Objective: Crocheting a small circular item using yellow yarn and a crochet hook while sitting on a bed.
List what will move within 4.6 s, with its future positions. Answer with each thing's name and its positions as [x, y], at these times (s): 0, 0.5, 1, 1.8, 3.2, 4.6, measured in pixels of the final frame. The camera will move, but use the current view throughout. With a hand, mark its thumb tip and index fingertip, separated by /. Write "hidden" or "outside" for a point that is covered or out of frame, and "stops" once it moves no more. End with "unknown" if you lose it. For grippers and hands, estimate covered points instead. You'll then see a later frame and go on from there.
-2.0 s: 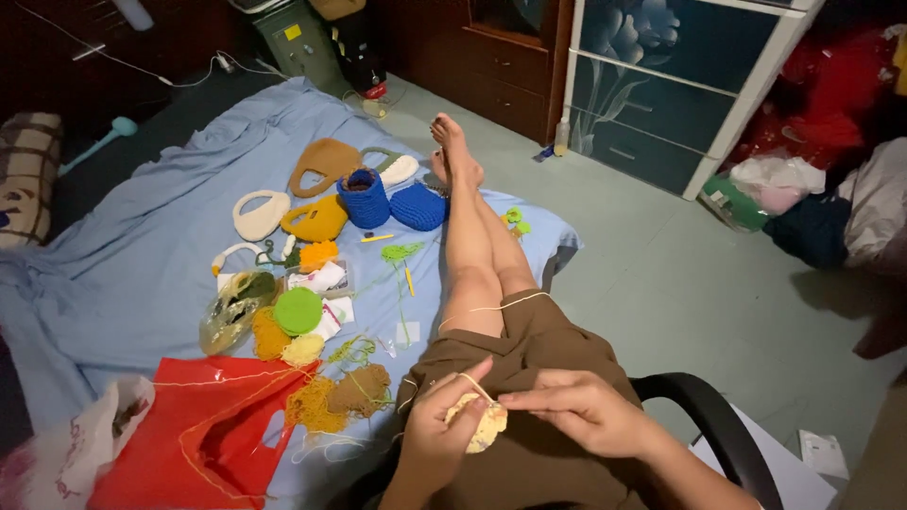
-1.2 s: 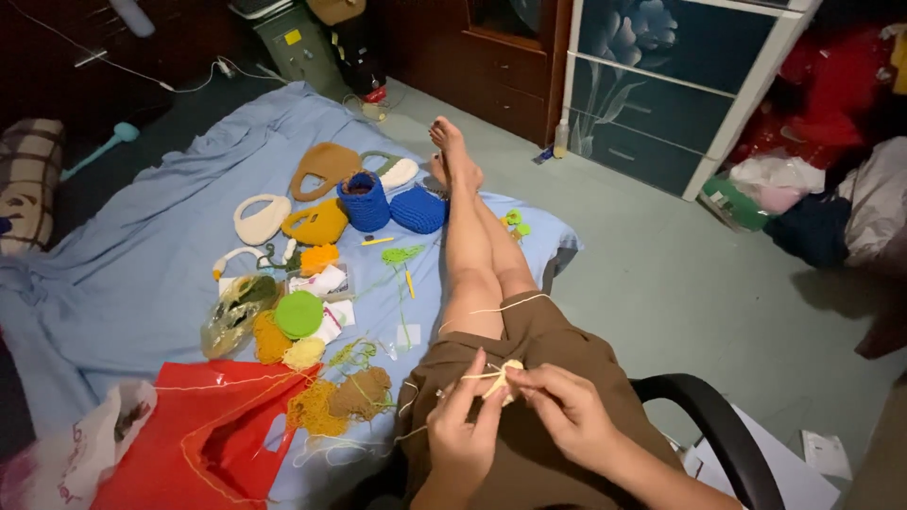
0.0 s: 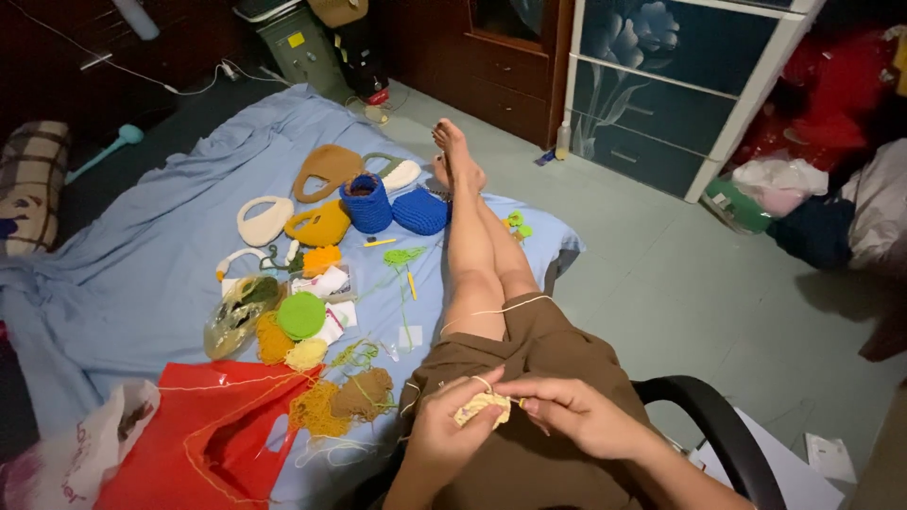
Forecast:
small round yellow crochet piece: [483, 409] [478, 404] [467, 416] [501, 400] [506, 399] [499, 402]
left hand: [495, 406]/[501, 379] [492, 397]/[480, 347] [482, 408]/[482, 356] [496, 395]/[501, 368] [499, 399]/[504, 367] [493, 395]/[482, 358]
right hand: [528, 404]/[495, 390] [525, 397]/[514, 382] [534, 402]/[516, 395] [521, 395]/[501, 385] [524, 390]/[501, 376] [536, 393]/[509, 382]

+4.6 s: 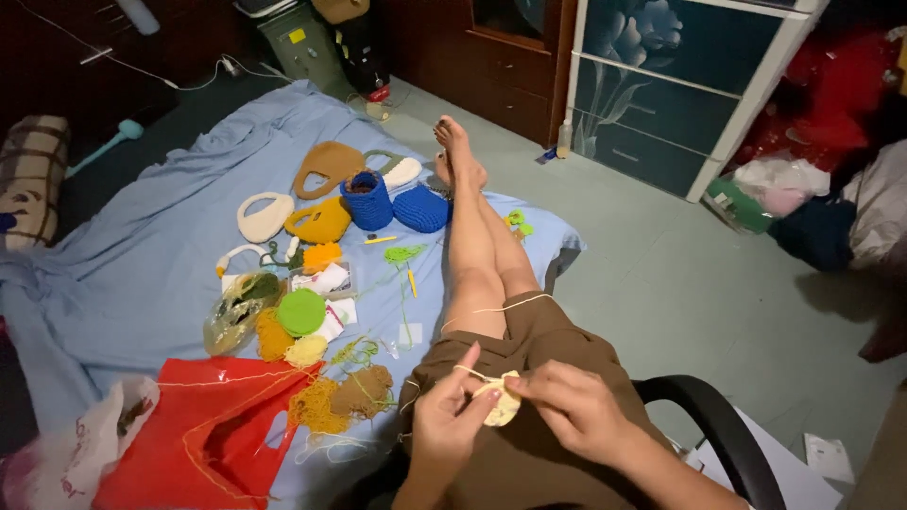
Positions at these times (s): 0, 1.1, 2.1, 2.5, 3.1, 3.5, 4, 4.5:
small round yellow crochet piece: [500, 401] [502, 393] [466, 412] [481, 421] [473, 417] [463, 426] [503, 405] [476, 423]
yellow-handled crochet hook: hidden [517, 388] [526, 401] [520, 408] [514, 391] [514, 403] [517, 392] [519, 401]
left hand: [494, 393]/[484, 357] [492, 393]/[497, 360] [473, 403]/[473, 353] [490, 404]/[495, 369] [482, 399]/[481, 375] [472, 407]/[473, 373] [491, 399]/[492, 361] [470, 398]/[482, 366]
right hand: [538, 392]/[511, 381] [522, 389]/[503, 379] [533, 401]/[511, 398] [526, 410]/[495, 396] [530, 401]/[514, 391] [530, 406]/[513, 399] [524, 395]/[498, 378] [540, 407]/[503, 403]

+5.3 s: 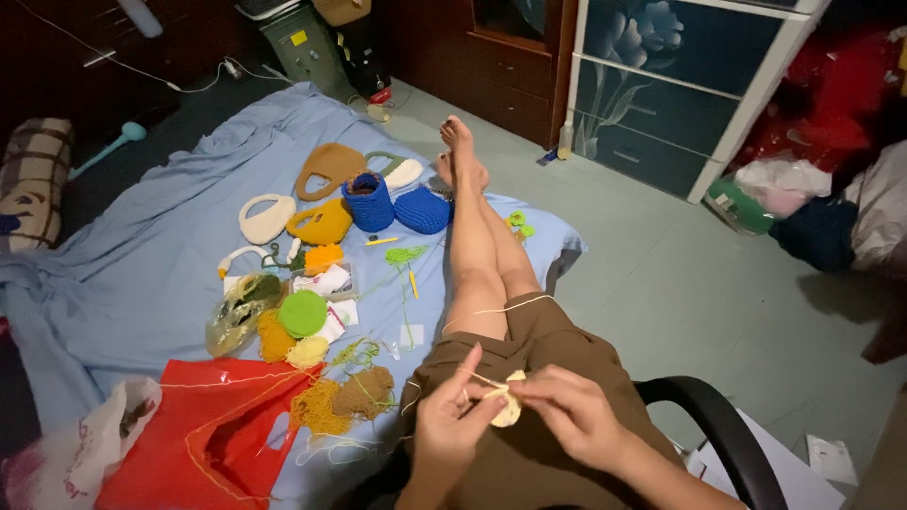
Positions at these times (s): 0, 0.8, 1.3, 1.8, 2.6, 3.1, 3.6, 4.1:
small round yellow crochet piece: [505, 401] [487, 410] [489, 406] [475, 415] [467, 419] [480, 420] [472, 422] [460, 428]
yellow-handled crochet hook: hidden [527, 397] [523, 390] [514, 392] [521, 403] [517, 410] [511, 395] [508, 405]
left hand: [502, 400]/[475, 349] [487, 398]/[486, 356] [496, 398]/[476, 349] [481, 403]/[476, 353] [474, 405]/[477, 356] [486, 404]/[493, 368] [478, 403]/[470, 356] [465, 409]/[469, 363]
right hand: [538, 398]/[512, 388] [534, 402]/[503, 382] [528, 399]/[514, 380] [537, 398]/[516, 389] [535, 404]/[512, 396] [524, 411]/[493, 397] [525, 405]/[510, 392] [524, 411]/[506, 402]

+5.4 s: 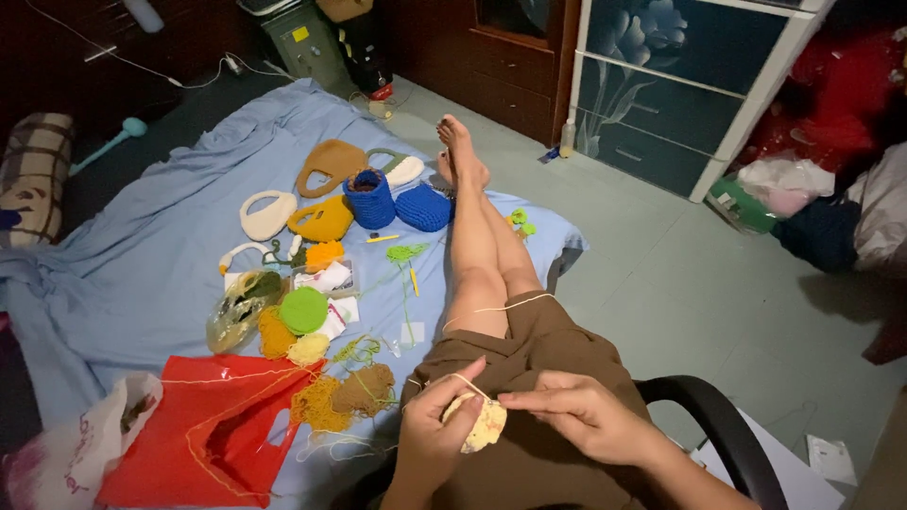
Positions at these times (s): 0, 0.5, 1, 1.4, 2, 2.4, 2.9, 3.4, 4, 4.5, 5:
small round yellow crochet piece: [478, 422] [477, 406] [506, 401] [476, 405] [492, 409] [479, 412] [468, 419] [491, 414] [469, 419] [465, 429] [502, 410]
left hand: [474, 401]/[480, 395] [476, 393]/[484, 384] [501, 397]/[483, 353] [471, 393]/[469, 353] [493, 404]/[503, 364] [485, 401]/[476, 349] [473, 406]/[477, 355] [492, 400]/[498, 364] [475, 400]/[474, 354] [470, 411]/[481, 366] [494, 400]/[494, 361]
right hand: [542, 406]/[505, 401] [551, 403]/[503, 389] [540, 393]/[514, 381] [546, 401]/[503, 388] [525, 399]/[498, 389] [528, 399]/[516, 387] [531, 405]/[515, 395] [524, 403]/[498, 389] [529, 401]/[514, 393] [530, 411]/[514, 409] [529, 395]/[502, 377]

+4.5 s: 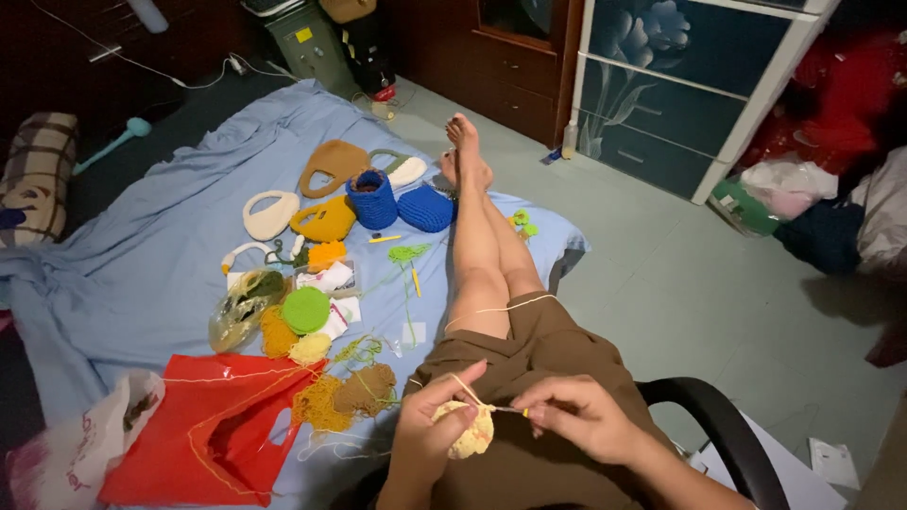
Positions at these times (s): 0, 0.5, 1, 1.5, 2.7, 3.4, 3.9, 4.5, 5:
small round yellow crochet piece: [466, 428] [504, 410] [479, 419] [493, 372] [500, 407] [476, 403] [500, 396] [471, 412] [484, 418]
yellow-handled crochet hook: [524, 412] [522, 392] [521, 402] hidden hidden [521, 400] [515, 389] [515, 393] [525, 404]
left hand: [472, 410]/[483, 365] [496, 399]/[496, 361] [475, 402]/[478, 407] [487, 384]/[475, 359] [494, 396]/[468, 345] [488, 395]/[483, 351] [496, 395]/[494, 368] [481, 402]/[476, 350] [491, 401]/[493, 365]
right hand: [532, 410]/[516, 408] [530, 395]/[504, 377] [549, 406]/[506, 404] [541, 393]/[508, 372] [542, 395]/[509, 384] [529, 399]/[497, 384] [522, 394]/[505, 381] [531, 400]/[515, 391] [533, 405]/[500, 383]

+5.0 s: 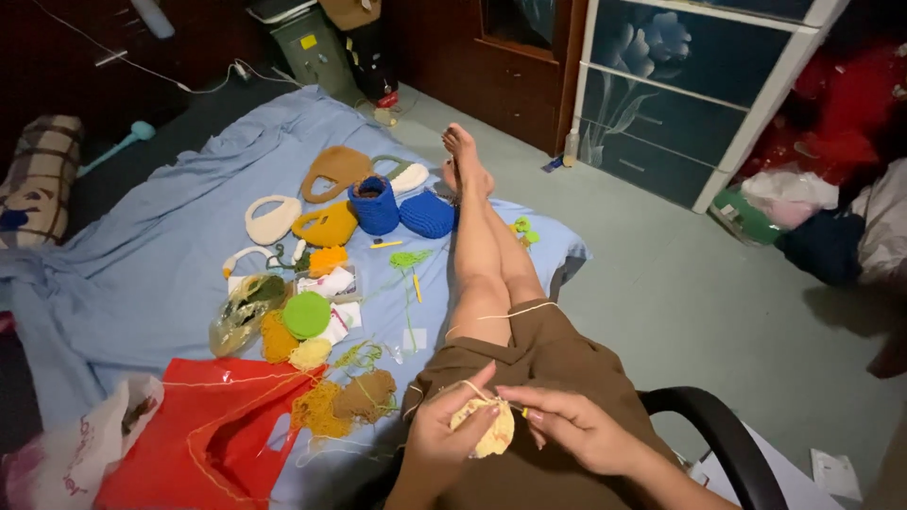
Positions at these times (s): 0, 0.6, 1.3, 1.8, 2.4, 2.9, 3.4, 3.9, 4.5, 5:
small round yellow crochet piece: [485, 426] [482, 428] [469, 435] [507, 412] [484, 424] [503, 389] [508, 412] [482, 415] [493, 406] [476, 412]
yellow-handled crochet hook: [526, 412] [523, 403] [526, 419] [530, 396] [544, 402] [546, 391] [533, 395] [519, 399] stops
left hand: [492, 410]/[494, 373] [489, 406]/[485, 397] [470, 417]/[481, 403] [498, 405]/[497, 364] [478, 408]/[480, 419] [491, 392]/[491, 365] [500, 402]/[478, 352] [493, 408]/[498, 400] [497, 401]/[500, 377] [481, 403]/[479, 358]
right hand: [534, 414]/[501, 391] [529, 409]/[517, 397] [534, 417]/[516, 415] [537, 401]/[512, 379] [559, 411]/[510, 407] [560, 405]/[514, 386] [552, 402]/[517, 393] [545, 411]/[506, 399] [525, 403]/[509, 389] [537, 404]/[518, 393]

